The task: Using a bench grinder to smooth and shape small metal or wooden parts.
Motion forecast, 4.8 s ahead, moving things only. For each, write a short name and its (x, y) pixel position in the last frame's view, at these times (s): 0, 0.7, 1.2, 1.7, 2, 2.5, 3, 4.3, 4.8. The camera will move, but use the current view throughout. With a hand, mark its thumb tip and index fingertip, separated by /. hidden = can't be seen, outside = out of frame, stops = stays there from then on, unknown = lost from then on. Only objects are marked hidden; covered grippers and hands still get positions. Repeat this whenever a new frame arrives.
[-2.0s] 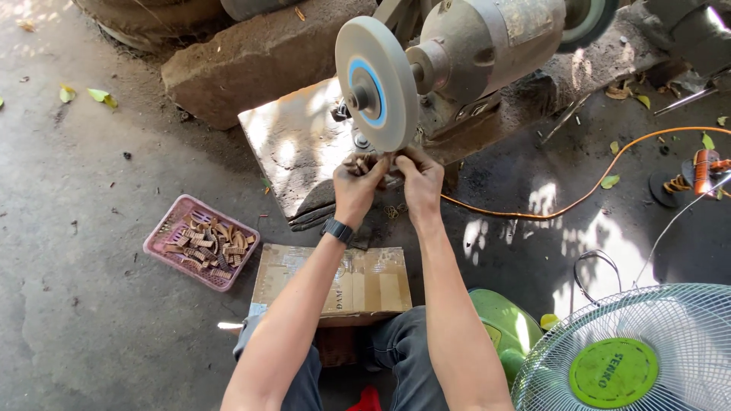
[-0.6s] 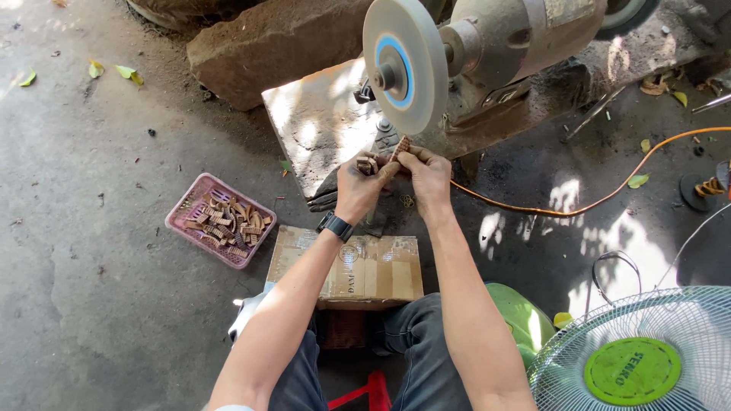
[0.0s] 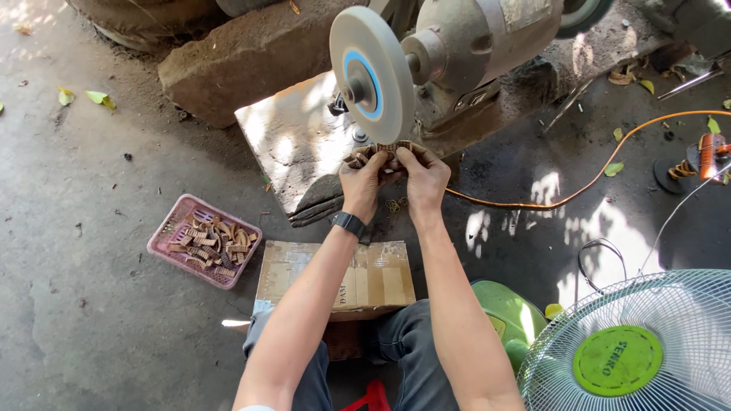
bunch of small curved wooden pieces: (384, 154) (374, 157) (379, 156) (378, 155) (374, 163) (366, 167) (378, 158) (382, 153) (381, 152)
left hand: (383, 151)/(380, 150) (376, 159)/(370, 155) (385, 156)/(378, 154) (382, 154)/(375, 155) (387, 164)/(388, 161) (370, 175)/(376, 170) (371, 149)/(371, 148) (394, 149)/(391, 152) (392, 148)/(389, 152)
right hand: (401, 149)/(401, 143) (393, 149)/(387, 142) (397, 153)/(388, 140) (394, 153)/(387, 139) (398, 147)/(393, 146) (382, 160)/(382, 159) (393, 147)/(393, 143) (404, 147)/(395, 140) (401, 148)/(394, 142)

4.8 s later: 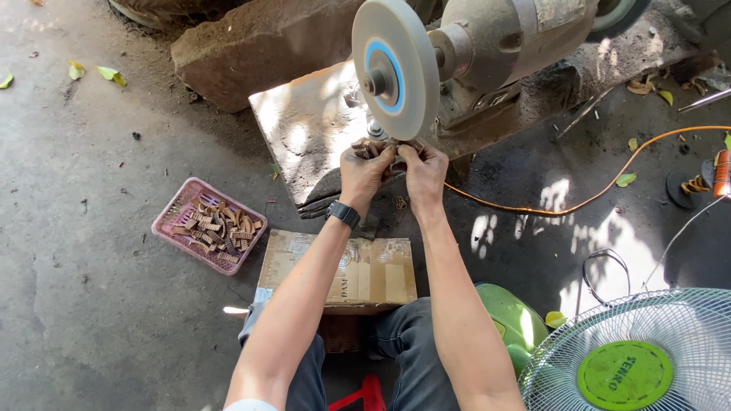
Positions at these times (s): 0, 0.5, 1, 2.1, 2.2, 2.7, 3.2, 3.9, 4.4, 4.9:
bunch of small curved wooden pieces: (383, 150) (381, 150) (369, 158) (380, 150) (377, 147) (385, 151) (380, 152) (382, 151) (375, 160) (374, 147)
left hand: (394, 145)/(390, 150) (392, 149)/(385, 152) (377, 164)/(374, 156) (379, 147)/(374, 152) (376, 148)/(369, 153) (392, 147)/(388, 148) (389, 150)/(381, 155) (389, 158)/(384, 158) (371, 148)/(374, 172) (373, 149)/(371, 143)
right hand: (403, 146)/(396, 139) (400, 148)/(394, 139) (386, 164)/(383, 155) (397, 139)/(398, 141) (393, 140)/(394, 145) (406, 146)/(399, 142) (401, 145)/(394, 145) (401, 139)/(397, 136) (372, 169)/(373, 171) (388, 142)/(388, 142)

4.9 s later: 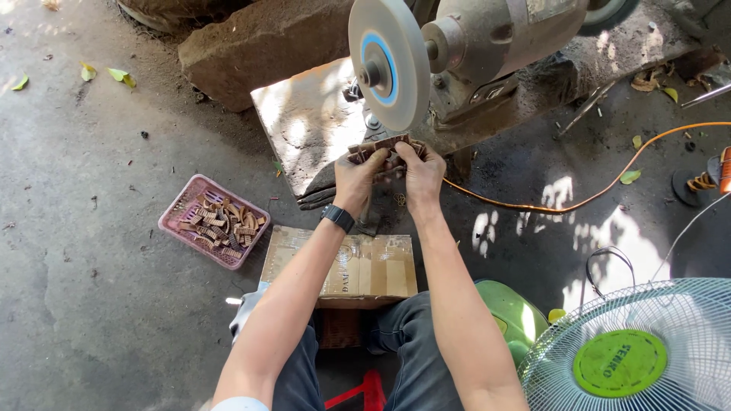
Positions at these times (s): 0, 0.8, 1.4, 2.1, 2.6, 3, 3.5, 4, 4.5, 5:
bunch of small curved wooden pieces: (385, 150) (395, 149) (400, 155) (400, 151) (397, 153) (399, 151) (401, 151) (397, 151) stops
left hand: (384, 151)/(382, 145) (399, 147)/(395, 147) (404, 156)/(400, 153) (406, 148)/(401, 153) (403, 151)/(396, 153) (400, 157)/(394, 155) (400, 163)/(394, 169) (388, 149)/(390, 146) (393, 152)/(389, 152) (392, 163)/(387, 159)
right hand: (399, 145)/(399, 145) (412, 141)/(410, 144) (415, 154)/(411, 150) (416, 150)/(413, 139) (413, 151)/(409, 148) (413, 147)/(413, 148) (410, 149)/(409, 155) (409, 156)/(409, 151) (411, 142)/(410, 142) (409, 154)/(406, 159)

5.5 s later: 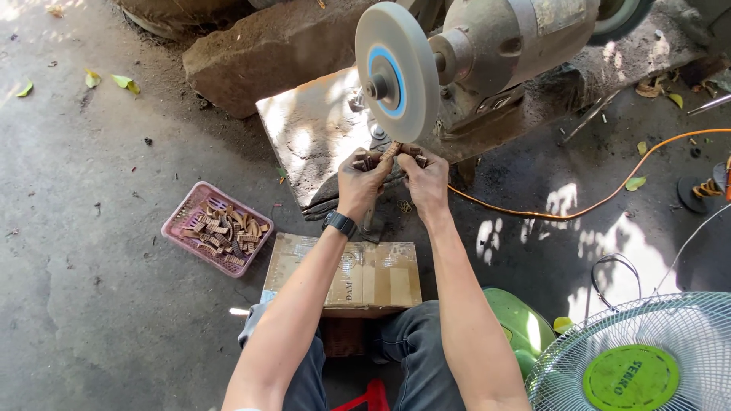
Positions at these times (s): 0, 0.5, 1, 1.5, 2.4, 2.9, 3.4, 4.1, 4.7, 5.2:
bunch of small curved wooden pieces: (389, 154) (388, 153) (388, 168) (390, 170) (406, 151) (378, 150) (401, 146) (399, 145) (396, 152) (405, 145)
left hand: (390, 159)/(382, 161) (389, 158)/(383, 160) (388, 173)/(388, 162) (382, 183)/(380, 161) (400, 143)/(399, 143) (370, 152)/(364, 143) (399, 144)/(394, 144) (393, 154)/(389, 154) (393, 162)/(386, 144) (397, 146)/(397, 144)
right hand: (401, 155)/(398, 149) (400, 155)/(398, 145) (423, 148)/(424, 158) (389, 169)/(386, 165) (421, 138)/(424, 138) (386, 147)/(385, 149) (414, 143)/(410, 146) (406, 149)/(404, 142) (402, 156)/(399, 147) (417, 146)/(416, 141)

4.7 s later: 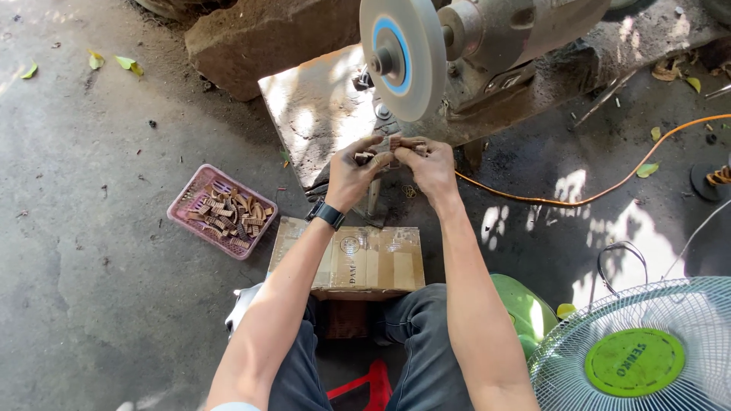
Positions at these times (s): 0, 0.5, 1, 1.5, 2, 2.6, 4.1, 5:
bunch of small curved wooden pieces: (392, 146) (401, 139) (376, 140) (395, 145) (391, 144) (380, 167) (386, 140) (402, 137)
left hand: (389, 157)/(381, 137) (393, 139)/(393, 138) (371, 144)/(368, 140) (397, 143)/(389, 146) (395, 143)/(388, 148) (372, 148)/(382, 161) (383, 143)/(378, 148) (399, 144)/(391, 146)
right hand: (398, 150)/(395, 141) (414, 139)/(412, 135) (386, 135)/(386, 135) (406, 142)/(403, 140) (402, 141)/(399, 140) (386, 160)/(390, 160) (399, 137)/(403, 137) (410, 141)/(405, 134)

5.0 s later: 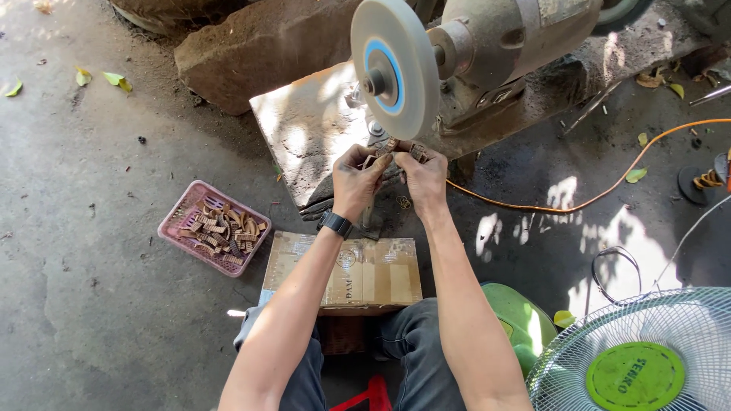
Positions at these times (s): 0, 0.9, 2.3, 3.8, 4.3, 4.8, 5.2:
bunch of small curved wooden pieces: (391, 150) (382, 151) (378, 144) (385, 162) (394, 160) (406, 149) (386, 148)
left hand: (388, 156)/(380, 159) (382, 150)/(376, 154) (371, 147)/(367, 151) (381, 170)/(375, 171) (366, 154)/(379, 170) (392, 147)/(393, 145) (380, 149)/(378, 151)
right hand: (399, 153)/(394, 147) (391, 148)/(389, 146) (392, 140)/(394, 140) (395, 153)/(394, 147) (388, 170)/(390, 168) (413, 146)/(415, 141) (399, 146)/(401, 142)

